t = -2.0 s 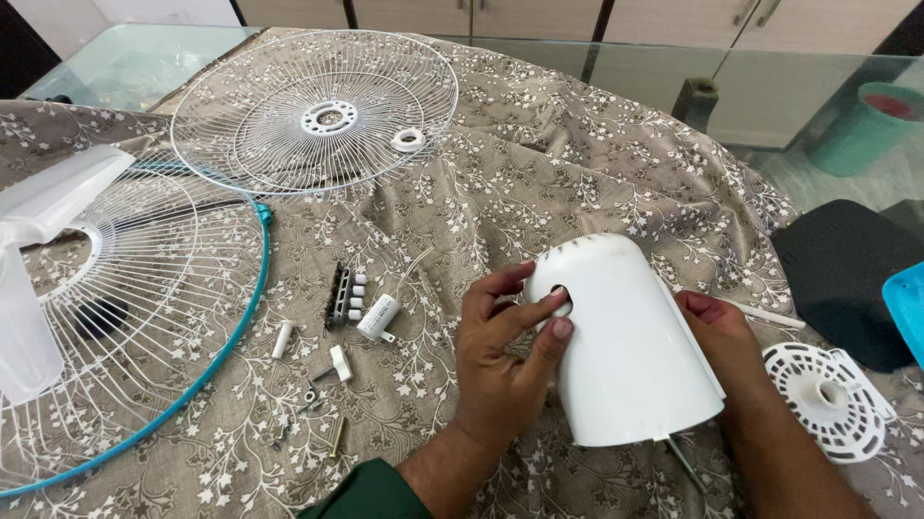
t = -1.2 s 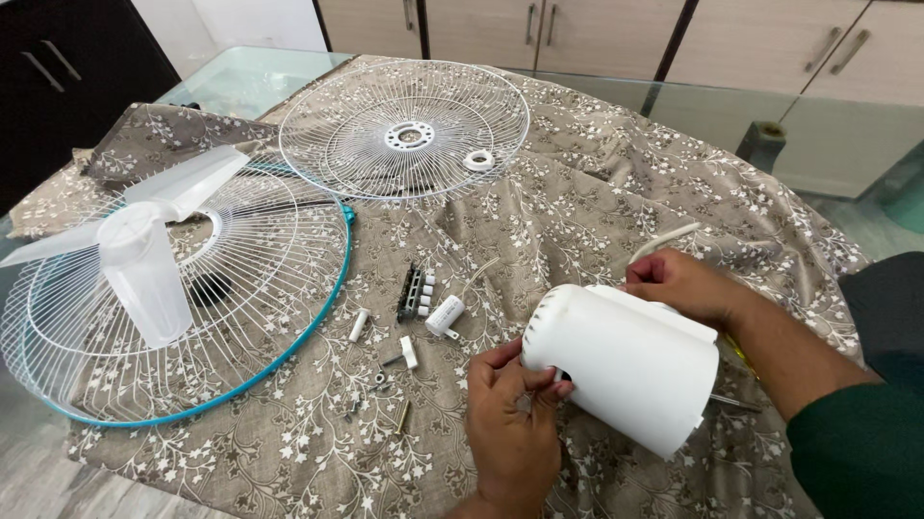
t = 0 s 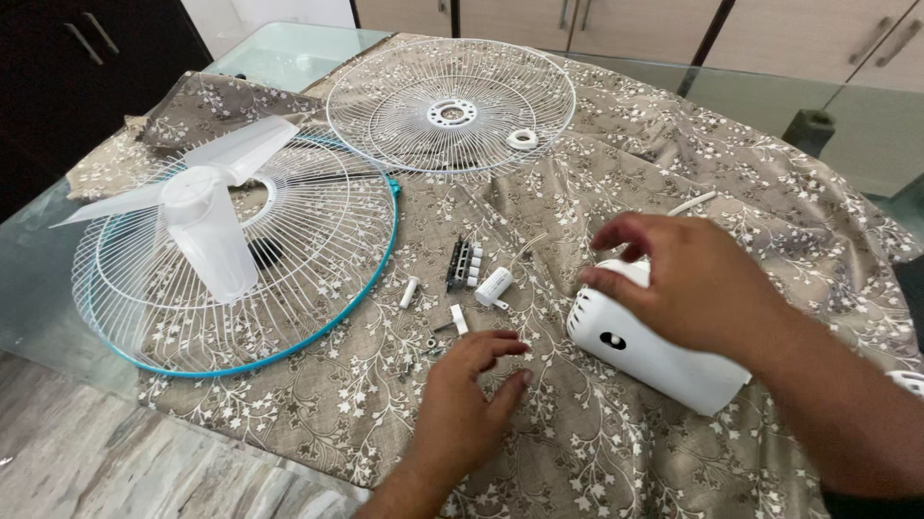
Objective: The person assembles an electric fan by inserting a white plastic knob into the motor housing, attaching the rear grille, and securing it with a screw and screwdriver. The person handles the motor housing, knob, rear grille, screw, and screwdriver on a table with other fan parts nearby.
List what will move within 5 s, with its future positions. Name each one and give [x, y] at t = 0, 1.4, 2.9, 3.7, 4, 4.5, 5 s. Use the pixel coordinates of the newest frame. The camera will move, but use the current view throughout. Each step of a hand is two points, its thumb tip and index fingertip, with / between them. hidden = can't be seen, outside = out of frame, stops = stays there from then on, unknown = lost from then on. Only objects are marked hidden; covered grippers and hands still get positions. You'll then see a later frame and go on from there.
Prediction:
white fan motor housing: [657, 346] [657, 346] [676, 304] [700, 303] [699, 305] [697, 304] [696, 313]
white plastic knob: [409, 293] [492, 342] [701, 218] [699, 374] [673, 372] [667, 364] [680, 376]
left hand: [530, 379]/[527, 353] [494, 351]/[490, 330] [659, 381]/[611, 287] [653, 335]/[652, 277] [659, 345]/[651, 287] [639, 329]/[644, 279] [642, 348]/[622, 263]
right hand: [592, 281]/[610, 258] [507, 359]/[516, 342] [681, 221]/[676, 231] [711, 389]/[702, 364] [668, 391]/[694, 382] [661, 389]/[686, 373] [678, 393]/[696, 374]

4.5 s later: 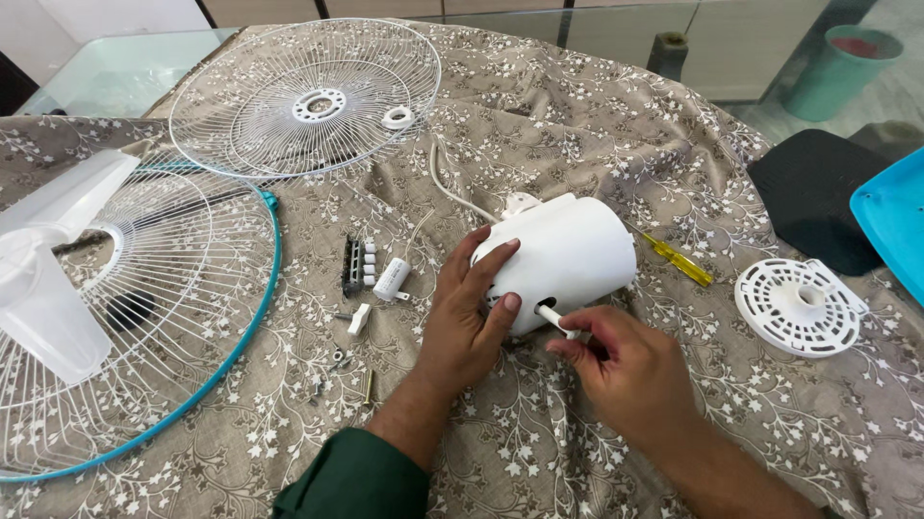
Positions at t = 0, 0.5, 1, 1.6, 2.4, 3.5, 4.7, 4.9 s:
white plastic knob: [556, 320] [570, 328] [573, 328] [561, 340] [575, 333] [618, 301] [603, 315] [590, 302]
left hand: [515, 296]/[511, 245] [525, 314]/[490, 234] [524, 316]/[500, 243] [511, 188]/[529, 180] [512, 222]/[530, 198] [509, 241]/[527, 206] [514, 233]/[524, 193] [514, 234]/[524, 193]
right hand: [550, 348]/[570, 325] [567, 347]/[581, 324] [570, 346]/[589, 329] [561, 349]/[571, 338] [568, 348]/[582, 328] [551, 337]/[621, 290] [612, 316]/[610, 312] [580, 309]/[585, 290]

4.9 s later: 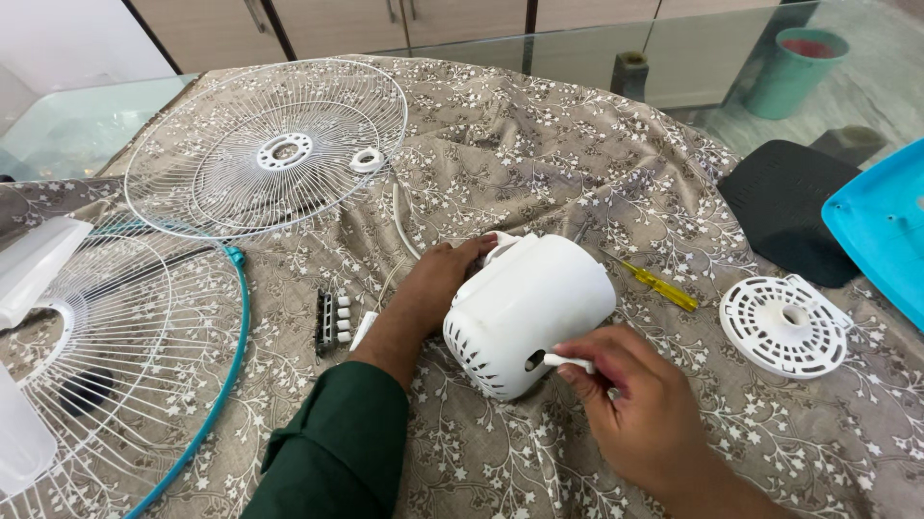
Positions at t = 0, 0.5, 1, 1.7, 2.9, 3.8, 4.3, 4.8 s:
white fan motor housing: [530, 313] [531, 313] [532, 314] [531, 316] [523, 322] [541, 329] stops
white plastic knob: [567, 362] [547, 362] [534, 356] [544, 379] [534, 391] stops
left hand: [488, 278]/[495, 235] [488, 277]/[495, 234] [485, 271]/[494, 235] [488, 272]/[495, 236] [475, 274]/[490, 246] [532, 295]/[500, 294] [485, 316]/[489, 271] [483, 314]/[489, 271]
right hand: [557, 371]/[561, 348] [543, 374]/[558, 348] [541, 389]/[537, 366] [543, 402]/[550, 382] [524, 403]/[539, 403] [538, 397]/[535, 404] [525, 403]/[542, 393] [534, 378]/[539, 418]

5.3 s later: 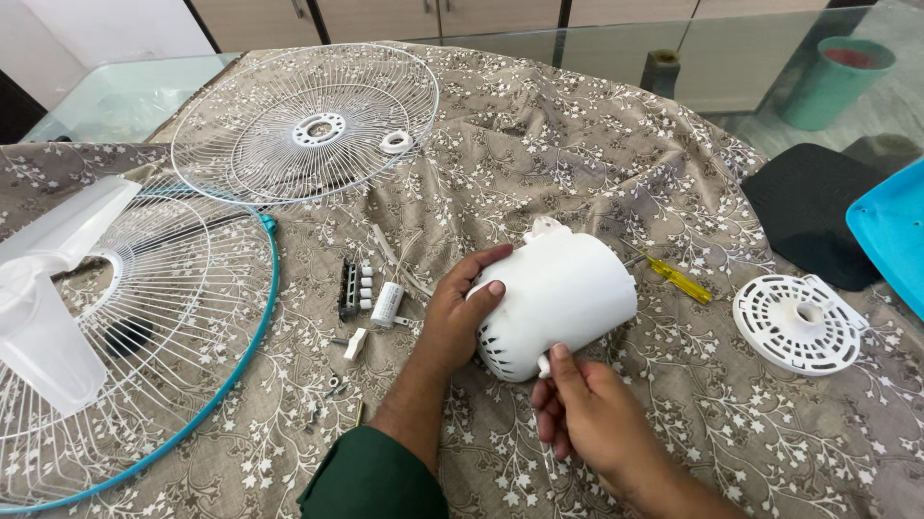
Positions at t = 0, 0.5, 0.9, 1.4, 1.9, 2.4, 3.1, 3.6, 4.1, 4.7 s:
right hand: [556, 345]/[541, 392] [548, 360]/[548, 391] [543, 363]/[552, 399] [537, 377]/[557, 364] [546, 367]/[566, 361] [542, 374]/[563, 353] [543, 374]/[551, 368] [539, 375]/[558, 369] [548, 382]/[552, 368] [546, 381]/[559, 369]

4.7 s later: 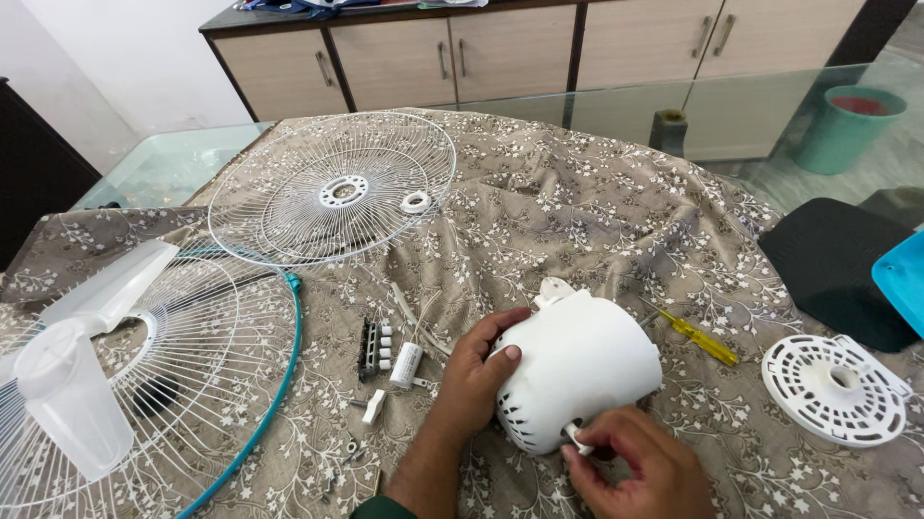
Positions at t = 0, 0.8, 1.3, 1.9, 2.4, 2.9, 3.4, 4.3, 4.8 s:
left hand: [517, 354]/[527, 315] [512, 347]/[521, 312] [512, 350]/[521, 313] [511, 347]/[522, 312] [512, 348]/[524, 315] [513, 349]/[523, 314] [513, 350]/[523, 317] [515, 348]/[524, 317] [503, 329]/[494, 303]
right hand: [570, 452]/[583, 439] [567, 451]/[585, 443] [582, 439]/[595, 423] [569, 441]/[590, 421] [568, 449]/[585, 427] [564, 447]/[584, 440] [570, 460]/[579, 444] [566, 448]/[585, 444] [659, 376]/[678, 357]

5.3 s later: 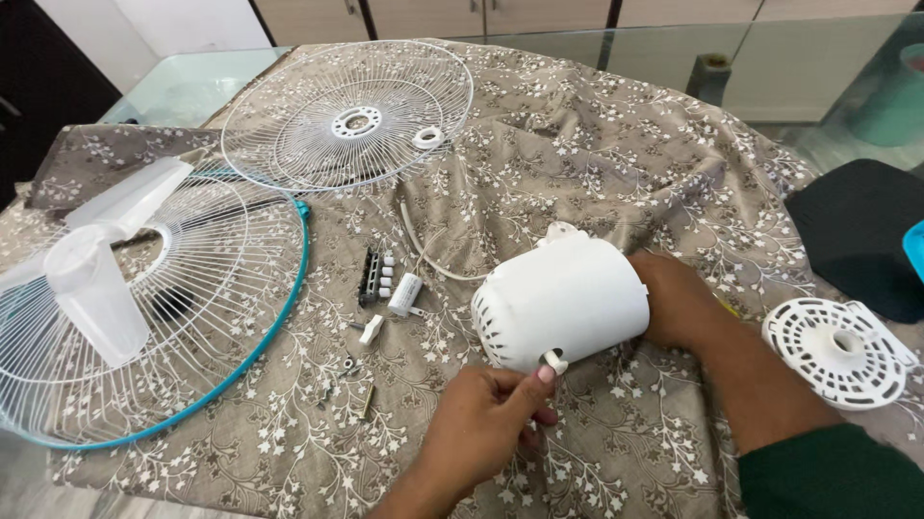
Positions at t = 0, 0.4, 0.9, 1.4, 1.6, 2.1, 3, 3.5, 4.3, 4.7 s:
white fan motor housing: [562, 301] [553, 272] [560, 251] [558, 253] [559, 249] [562, 246] [558, 244] [539, 234] [523, 221] [535, 228]
white plastic knob: [554, 363] [517, 275] [511, 256] [500, 259] [501, 253] [503, 245] [506, 250] hidden hidden [483, 197]
left hand: [555, 372]/[554, 403] [526, 279]/[532, 297] [514, 266]/[497, 263] [482, 251]/[509, 281] [516, 263]/[497, 281] [503, 242]/[502, 268] [584, 295]/[487, 227] [569, 299]/[493, 204] [480, 266]/[465, 229] [484, 263]/[485, 221]
right hand: [617, 318]/[608, 285] [611, 296]/[618, 279] [605, 291]/[612, 271] [603, 297]/[609, 279] [600, 294]/[609, 274] [597, 300]/[615, 276] [590, 299]/[605, 276] [581, 303]/[588, 287] [630, 253]/[617, 295] [634, 257]/[627, 265]

